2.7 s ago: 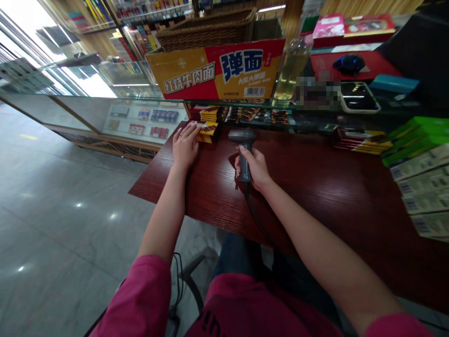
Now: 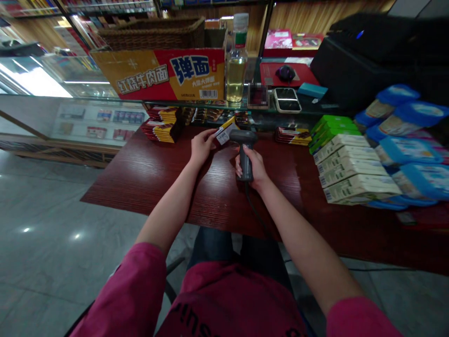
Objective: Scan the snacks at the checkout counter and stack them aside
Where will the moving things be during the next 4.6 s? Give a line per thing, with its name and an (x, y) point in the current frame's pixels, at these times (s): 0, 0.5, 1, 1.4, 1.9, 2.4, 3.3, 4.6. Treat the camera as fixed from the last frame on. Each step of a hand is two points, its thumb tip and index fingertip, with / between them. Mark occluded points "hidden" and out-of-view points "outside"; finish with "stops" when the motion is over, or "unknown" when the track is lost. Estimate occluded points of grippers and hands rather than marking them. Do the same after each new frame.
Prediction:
black barcode scanner: (245, 150) (219, 151) (203, 148) (204, 150) (264, 151) (308, 159) (234, 153) (205, 154)
red and yellow snack packet: (225, 131) (159, 119) (158, 125) (157, 123) (157, 123) (157, 123) (157, 123) hidden
red and yellow snack packet: (293, 132) (293, 132) (293, 132) (293, 132) (293, 132) (292, 133) (220, 135) (154, 123)
left hand: (215, 135)/(218, 130) (151, 130)/(154, 121) (147, 135)/(152, 124) (153, 142)/(158, 124) (204, 151)/(216, 137) (275, 143)/(289, 133) (206, 132)/(209, 131) (140, 131)/(148, 125)
right hand: (244, 143)/(239, 151) (218, 142)/(212, 150) (200, 136)/(197, 146) (202, 138)/(198, 148) (263, 142)/(258, 150) (308, 149)/(300, 154) (229, 151)/(225, 152) (201, 149)/(198, 151)

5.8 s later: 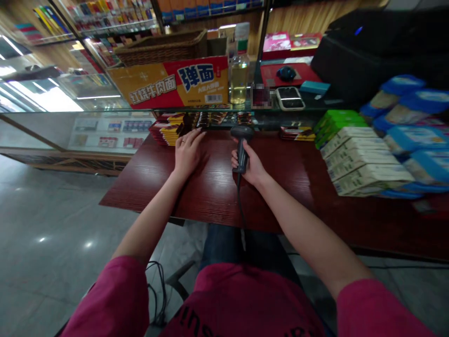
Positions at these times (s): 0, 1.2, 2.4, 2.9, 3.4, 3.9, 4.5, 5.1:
black barcode scanner: (242, 145) (258, 147) (244, 149) (228, 153) (239, 147) (310, 148) (323, 145) (289, 154)
red and yellow snack packet: (297, 131) (225, 140) (181, 121) (165, 123) stops
red and yellow snack packet: hidden (297, 134) (297, 134) (297, 134) (297, 134) (297, 134) (295, 132) (261, 134)
left hand: (198, 146)/(207, 132) (212, 135)/(214, 135) (169, 131)/(175, 124) (153, 136)/(154, 122) (166, 143)/(168, 123) (189, 138)/(186, 114) (285, 140)/(294, 135) (249, 132)/(251, 133)
right hand: (241, 136)/(233, 141) (261, 139)/(249, 146) (245, 143)/(239, 149) (228, 148)/(225, 154) (241, 141)/(233, 147) (318, 140)/(302, 146) (337, 134)/(314, 141) (296, 145)/(279, 152)

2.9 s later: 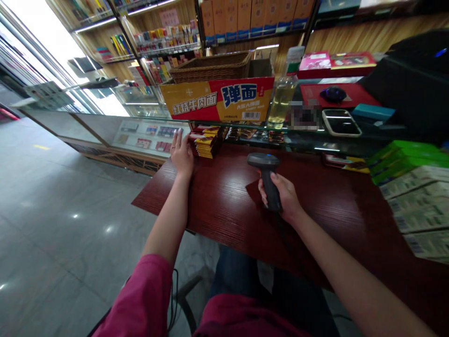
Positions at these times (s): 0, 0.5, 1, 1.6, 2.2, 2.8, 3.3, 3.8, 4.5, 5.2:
black barcode scanner: (267, 176) (280, 171) (372, 185) (390, 183) (343, 189) (335, 186) (252, 176) (259, 174) outside outside
red and yellow snack packet: (347, 163) (347, 163) (347, 163) (342, 160) (298, 156) (279, 140) (203, 134) (201, 134) stops
white and green snack box: (429, 242) (429, 242) (429, 242) (429, 242) (429, 242) (429, 242) (429, 242) (429, 242) (429, 242) outside
left hand: (188, 146)/(190, 134) (198, 154)/(204, 136) (222, 153)/(225, 130) (329, 166)/(342, 162) (286, 152)/(288, 154) (274, 147)/(271, 138) (193, 144)/(199, 138) (188, 148)/(195, 135) (325, 195)/(344, 180) outside
right hand: (270, 172)/(261, 175) (285, 166)/(270, 169) (388, 178)/(358, 179) (417, 174)/(376, 176) (358, 181)/(328, 183) (347, 179)/(321, 181) (254, 171)/(246, 174) (262, 167)/(251, 172) outside/(447, 272) outside

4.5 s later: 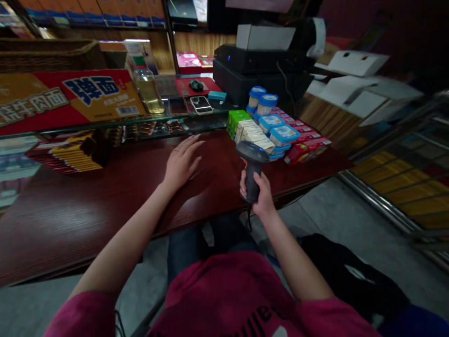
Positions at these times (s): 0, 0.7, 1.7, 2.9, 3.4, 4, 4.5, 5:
black barcode scanner: (253, 167) (292, 184) (175, 155) (171, 163) (176, 159) (174, 164) stops
white and green snack box: (261, 142) (261, 158) (147, 151) (140, 153) (131, 159) (128, 164) (122, 160) (81, 178)
left hand: (200, 157)/(203, 142) (260, 169)/(265, 153) (140, 154)/(140, 149) (135, 143)/(138, 150) (146, 168)/(121, 154) (139, 172)/(117, 157) (132, 166)/(112, 158) (79, 185)/(71, 174)
right hand: (252, 173)/(247, 168) (294, 188)/(284, 181) (173, 154)/(176, 159) (168, 163)/(170, 168) (173, 159)/(173, 162) (169, 163)/(171, 166) stops

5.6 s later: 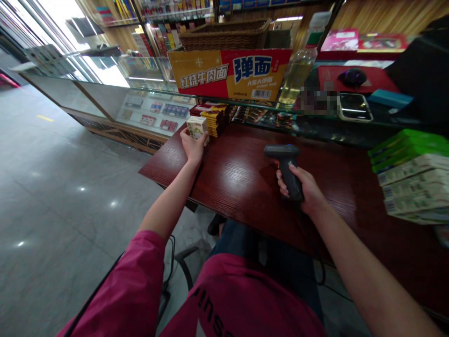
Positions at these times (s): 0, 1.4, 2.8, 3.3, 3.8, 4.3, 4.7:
black barcode scanner: (287, 167) outside (301, 145) (291, 152) (284, 154) (285, 155) (300, 152)
white and green snack box: (422, 208) outside (265, 127) (261, 131) (255, 127) stops
left hand: (205, 133)/(189, 127) (430, 214)/outside (257, 128)/(253, 119) (263, 136)/(257, 128) (255, 122)/(248, 131) (255, 122)/(250, 132) (247, 124)/(249, 124)
right hand: (286, 165)/(277, 165) outside (306, 138)/(293, 143) (292, 149)/(284, 153) (282, 158)/(280, 164) (283, 157)/(278, 159) (299, 149)/(292, 152)

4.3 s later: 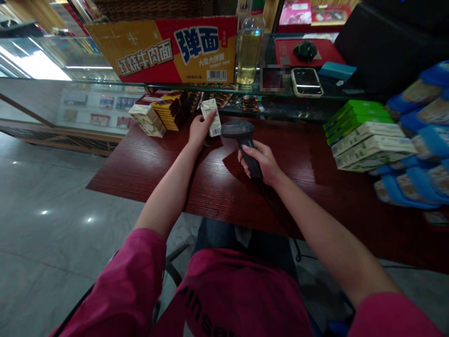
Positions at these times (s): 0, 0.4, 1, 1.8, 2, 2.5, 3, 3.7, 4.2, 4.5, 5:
black barcode scanner: (244, 143) (259, 137) (256, 140) (257, 140) (257, 140) (256, 141) (266, 145) (398, 209) (363, 186) (286, 147) (259, 139)
white and green snack box: (211, 117) (210, 120) (213, 124) (180, 132) (173, 128) (166, 124) stops
white and green snack box: (375, 153) (375, 153) (375, 153) (375, 153) (375, 153) (375, 153) (375, 153) (385, 146) (305, 143) (227, 119) (220, 117)
left hand: (214, 109)/(212, 121) (204, 113)/(209, 112) (217, 122)/(203, 107) (188, 133)/(178, 117) (179, 132)/(171, 117) (170, 128)/(162, 110) (173, 127)/(161, 108) (371, 152)/(393, 129) (301, 147)/(304, 128) (225, 117)/(221, 105) (230, 124)/(214, 105)
right hand: (241, 145)/(239, 148) (257, 134)/(253, 138) (252, 137)/(250, 140) (254, 138)/(251, 142) (254, 138)/(250, 142) (253, 139)/(250, 143) (265, 143)/(262, 148) (387, 213)/(376, 206) (356, 190)/(348, 184) (282, 145)/(276, 144) (254, 137)/(254, 140)

